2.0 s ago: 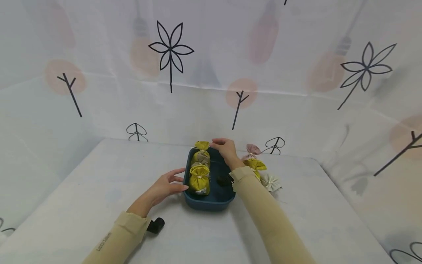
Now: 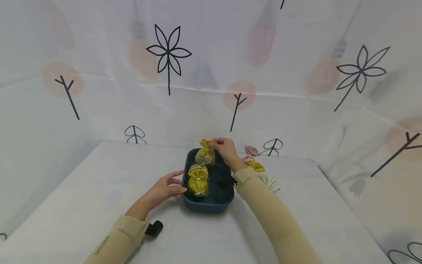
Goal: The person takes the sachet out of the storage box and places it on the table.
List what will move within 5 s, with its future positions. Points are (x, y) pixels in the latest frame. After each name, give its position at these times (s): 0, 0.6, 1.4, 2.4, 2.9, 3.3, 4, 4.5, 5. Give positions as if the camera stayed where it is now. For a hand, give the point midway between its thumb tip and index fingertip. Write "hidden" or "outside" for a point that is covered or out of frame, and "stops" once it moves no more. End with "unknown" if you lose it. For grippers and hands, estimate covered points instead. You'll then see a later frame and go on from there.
yellow drawstring sachet: (205, 154) (211, 154) (225, 164) (242, 183) (248, 188) (253, 193) stops
right hand: (215, 143) (221, 141) (238, 150) (258, 173) (266, 178) (269, 181) (268, 181) (270, 179) (275, 177)

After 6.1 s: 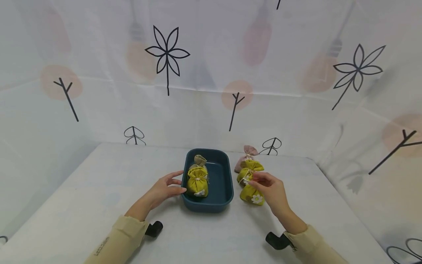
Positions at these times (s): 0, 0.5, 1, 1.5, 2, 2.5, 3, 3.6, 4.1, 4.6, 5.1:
right hand: (257, 178) (246, 177) (237, 169) (230, 161) (224, 155) (218, 148) (210, 149) (204, 159) (206, 158) (209, 154) (212, 148)

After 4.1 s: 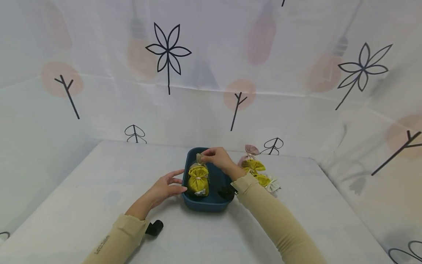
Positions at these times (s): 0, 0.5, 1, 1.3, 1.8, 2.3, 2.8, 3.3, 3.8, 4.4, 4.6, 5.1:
beige drawstring sachet: (199, 162) (201, 162) (203, 160) (205, 160) (210, 159) (218, 163) (225, 174) (231, 184) (237, 193) (249, 201) (253, 202) (266, 204)
right hand: (207, 157) (210, 154) (213, 148) (215, 147) (224, 145) (233, 149) (241, 160) (247, 170) (254, 180) (267, 187) (272, 188) (284, 193)

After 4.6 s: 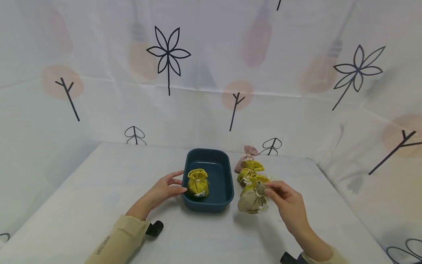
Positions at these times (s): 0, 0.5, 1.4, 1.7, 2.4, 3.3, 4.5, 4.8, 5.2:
beige drawstring sachet: (253, 200) (264, 204) (273, 200) (274, 197) (274, 197) (276, 192) stops
right hand: (271, 187) (283, 192) (292, 188) (293, 185) (291, 184) (287, 178) (257, 174) (248, 173) (239, 170)

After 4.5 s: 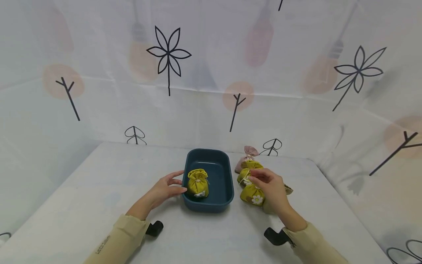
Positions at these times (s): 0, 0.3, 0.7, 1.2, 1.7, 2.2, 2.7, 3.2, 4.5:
yellow drawstring sachet: (198, 184) (198, 184) (198, 184) (198, 184) (198, 184) (198, 184) (198, 184) (198, 184) (206, 169)
right hand: (257, 175) (248, 174) (240, 171) (228, 168) (218, 165) (207, 169) (204, 173) (205, 172) (220, 153)

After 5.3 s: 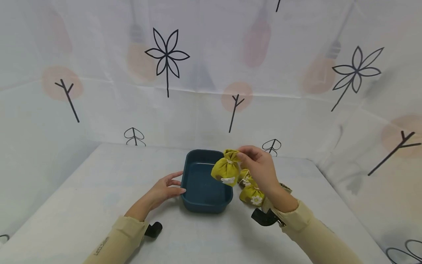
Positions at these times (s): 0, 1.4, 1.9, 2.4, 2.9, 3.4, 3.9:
yellow drawstring sachet: (226, 169) (275, 167) (279, 166) (278, 168) (276, 169) stops
right hand: (243, 153) (293, 152) (298, 151) (295, 153) (291, 155) stops

